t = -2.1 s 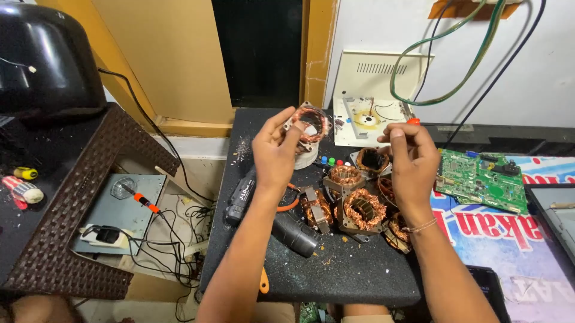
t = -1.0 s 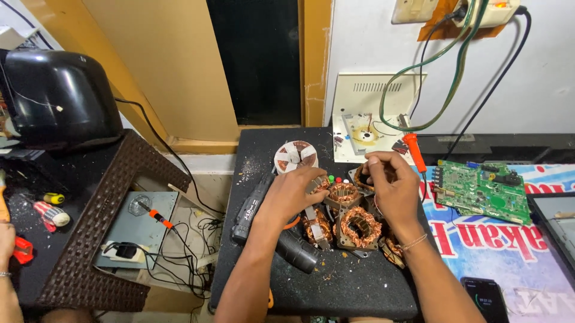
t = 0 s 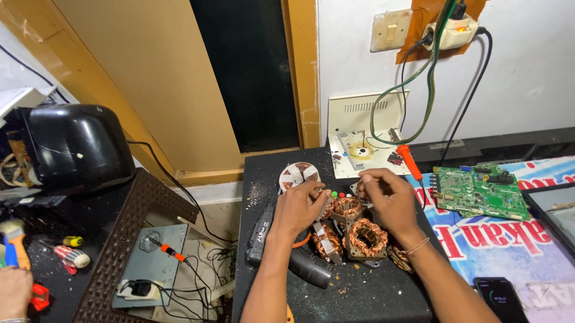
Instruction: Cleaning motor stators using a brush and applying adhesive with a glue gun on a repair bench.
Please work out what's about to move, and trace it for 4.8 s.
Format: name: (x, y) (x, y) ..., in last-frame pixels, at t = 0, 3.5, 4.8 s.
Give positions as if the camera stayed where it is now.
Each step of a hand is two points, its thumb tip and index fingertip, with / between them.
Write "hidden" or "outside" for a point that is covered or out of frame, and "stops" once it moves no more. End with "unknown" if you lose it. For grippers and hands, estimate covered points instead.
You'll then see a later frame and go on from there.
left hand: (327, 195)/(324, 190) (318, 187)/(317, 196) (322, 239)/(327, 230)
right hand: (366, 179)/(359, 177) (429, 238)/(425, 238) (421, 244)/(421, 237)

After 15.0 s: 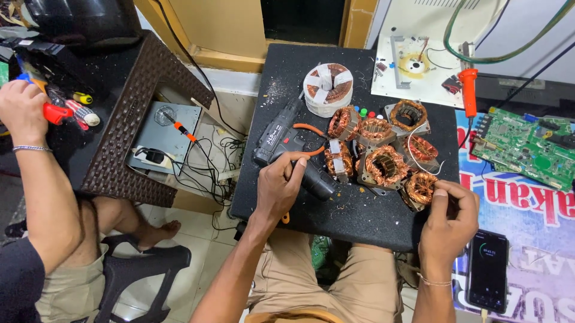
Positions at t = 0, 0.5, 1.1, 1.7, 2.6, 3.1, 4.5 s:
square motor stator with golden copper windings: (339, 160) (339, 160) (339, 160) (339, 160) (342, 160) (403, 223) (389, 226)
left hand: (302, 160)/(308, 159) (303, 160)/(308, 160) (302, 160)/(308, 160) (353, 172)/(333, 144) (342, 172)/(336, 132) (394, 232)/(398, 184) (355, 214)/(356, 211)
right hand: (444, 192)/(440, 184) (444, 192)/(440, 185) (443, 192)/(439, 184) (444, 193)/(441, 186) (449, 199)/(448, 191) (443, 244)/(414, 202) (394, 231)/(393, 200)

